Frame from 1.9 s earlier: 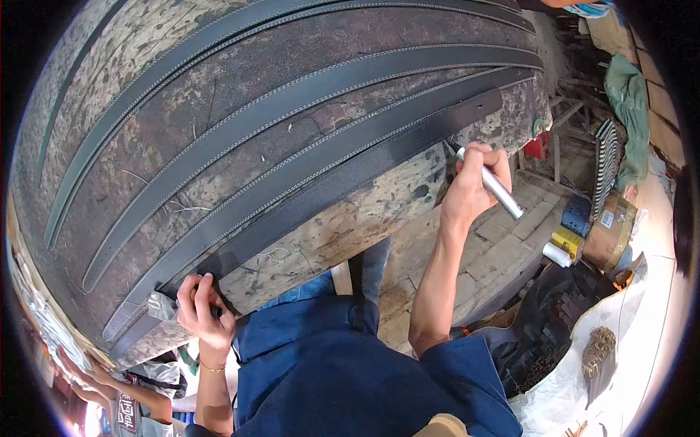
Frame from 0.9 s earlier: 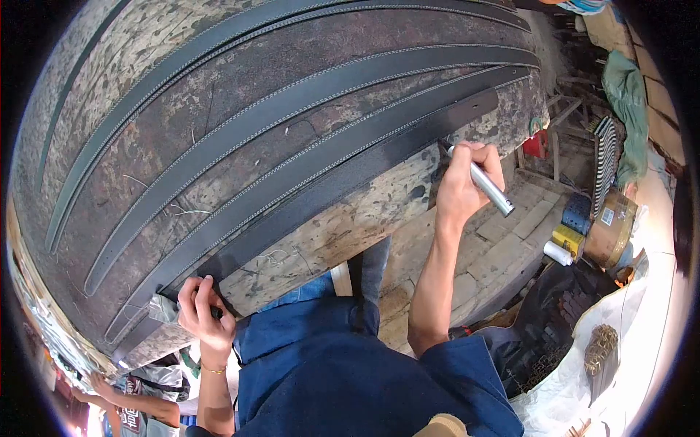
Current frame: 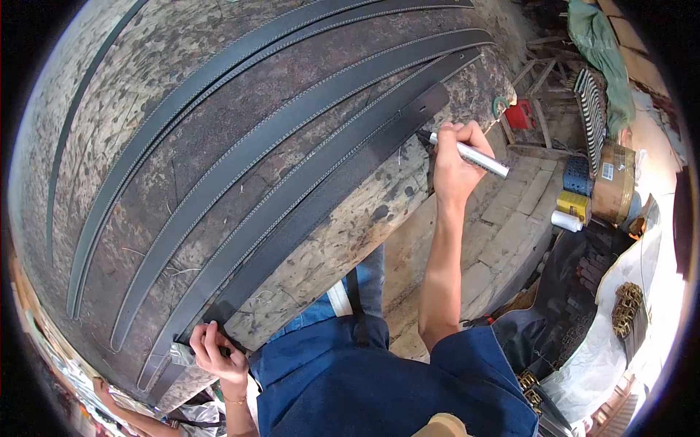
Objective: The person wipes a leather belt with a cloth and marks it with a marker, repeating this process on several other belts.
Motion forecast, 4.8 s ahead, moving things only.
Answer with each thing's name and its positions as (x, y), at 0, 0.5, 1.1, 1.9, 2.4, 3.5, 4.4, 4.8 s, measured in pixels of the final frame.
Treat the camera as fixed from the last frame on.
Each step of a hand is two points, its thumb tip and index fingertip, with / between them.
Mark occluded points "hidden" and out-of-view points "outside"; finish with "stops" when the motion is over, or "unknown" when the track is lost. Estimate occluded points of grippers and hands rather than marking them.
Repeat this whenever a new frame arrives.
silver marker pen: (468, 154) (481, 164) (467, 139) (471, 122) (463, 123) (466, 122) (482, 129) (193, 359)
small grey cloth: (182, 354) (183, 355) (184, 355) (181, 356) (182, 362) (184, 369) (185, 394) (180, 391)
black marker cap: (224, 352) (225, 352) (224, 352) (224, 351) (225, 349) (227, 351) (207, 387) (197, 383)
left hand: (218, 343)/(213, 322) (219, 342)/(211, 321) (214, 340)/(212, 322) (221, 344)/(211, 322) (224, 345)/(212, 326) (225, 346)/(214, 329) (201, 378)/(199, 383) (185, 373)/(182, 373)
right hand: (443, 123)/(449, 147) (473, 126)/(467, 148) (453, 112)/(463, 108) (446, 108)/(448, 101) (436, 113)/(439, 107) (437, 112)/(436, 107) (448, 115)/(443, 109) (184, 359)/(182, 353)

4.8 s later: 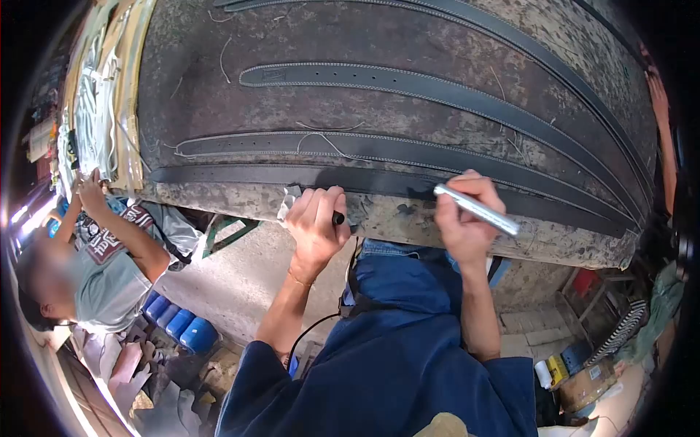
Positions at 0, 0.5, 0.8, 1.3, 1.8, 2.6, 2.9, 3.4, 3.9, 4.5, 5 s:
silver marker pen: (474, 209) (439, 205) (457, 203) (420, 204) (469, 215) (462, 215) (463, 214) (462, 213) (472, 210) (466, 204) (367, 186)
small grey cloth: (289, 204) (288, 200) (288, 200) (289, 198) (290, 196) (289, 195) (290, 195) (289, 196) (284, 207) (279, 214) (184, 214)
black marker cap: (338, 219) (338, 219) (338, 219) (337, 217) (337, 215) (336, 215) (336, 216) (336, 215) (341, 216) (331, 209) (159, 203)
right hand: (441, 194)/(452, 188) (409, 187)/(422, 180) (424, 186)/(436, 183) (393, 187)/(404, 178) (440, 191)/(455, 193) (437, 191)/(451, 192) (438, 190)/(451, 190) (436, 190)/(450, 190) (445, 191)/(457, 185) (440, 190)/(445, 176) (342, 185)/(347, 166)

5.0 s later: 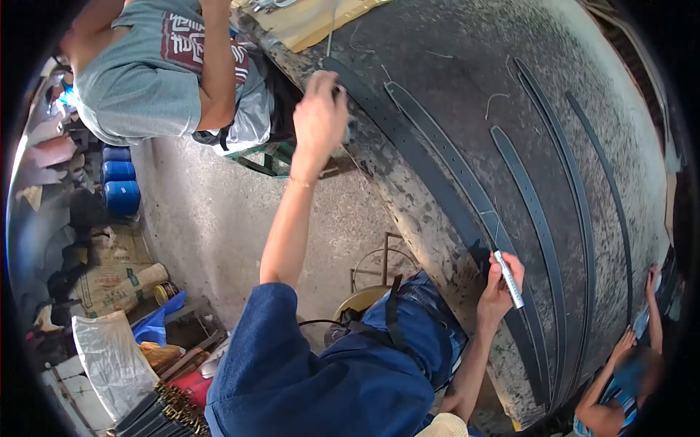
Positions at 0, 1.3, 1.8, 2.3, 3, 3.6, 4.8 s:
silver marker pen: (507, 277) (471, 171) (414, 118) (399, 70) (381, 79) (381, 80) (406, 130)
small grey cloth: (343, 131) hidden (308, 119) stops
black marker cap: (336, 93) (349, 124) (350, 126) (351, 130) stops
left hand: (344, 91)/(339, 79) (348, 118)/(357, 106) (347, 122)/(358, 106) (349, 127)/(359, 110) stops
right hand: (496, 264)/(503, 255) (446, 166)/(450, 157) (387, 119)/(396, 125) (374, 72)/(377, 81) (358, 84)/(366, 91) (358, 84)/(366, 90) (385, 115)/(398, 126)

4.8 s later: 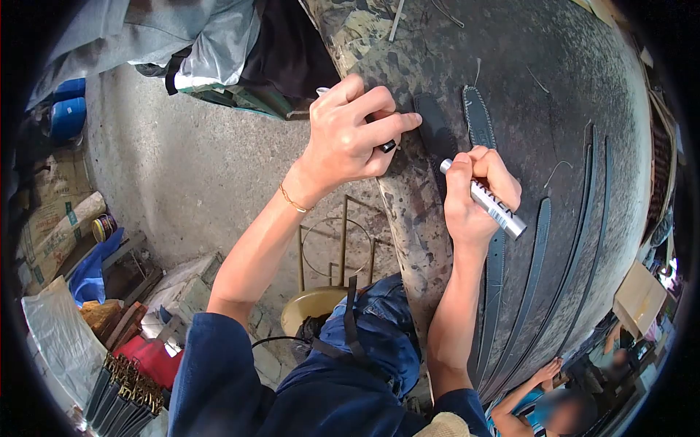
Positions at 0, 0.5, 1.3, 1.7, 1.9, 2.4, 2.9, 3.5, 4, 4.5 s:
silver marker pen: (481, 197) (483, 189) (489, 195) (533, 194) (542, 179) (510, 112) (522, 204) (532, 198) (532, 229) (519, 241)
right hand: (459, 152)/(470, 180) (458, 147)/(467, 173) (466, 154)/(473, 184) (526, 149)/(527, 156) (518, 137)/(526, 153) (473, 74)/(480, 104) (501, 166)/(518, 199) (506, 168)/(518, 197) (510, 195)/(505, 208) (504, 211)/(508, 238)

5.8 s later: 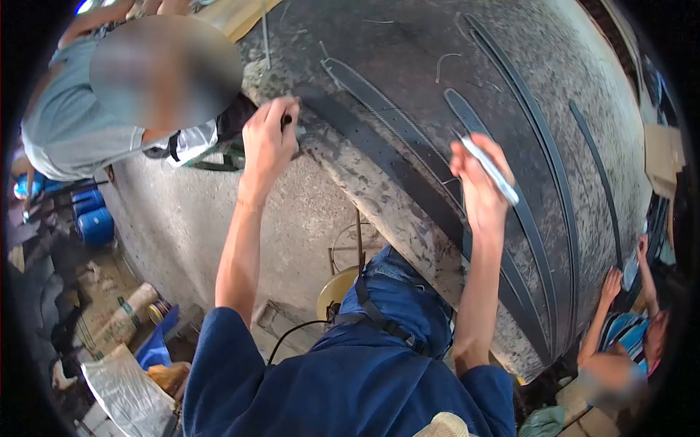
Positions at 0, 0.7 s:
silver marker pen: (488, 167) (510, 319)
black marker cap: (285, 120) (473, 299)
left hand: (300, 114)/(301, 107) (472, 310)/(466, 296)
right hand: (470, 160)/(470, 137) (502, 312)/(503, 307)

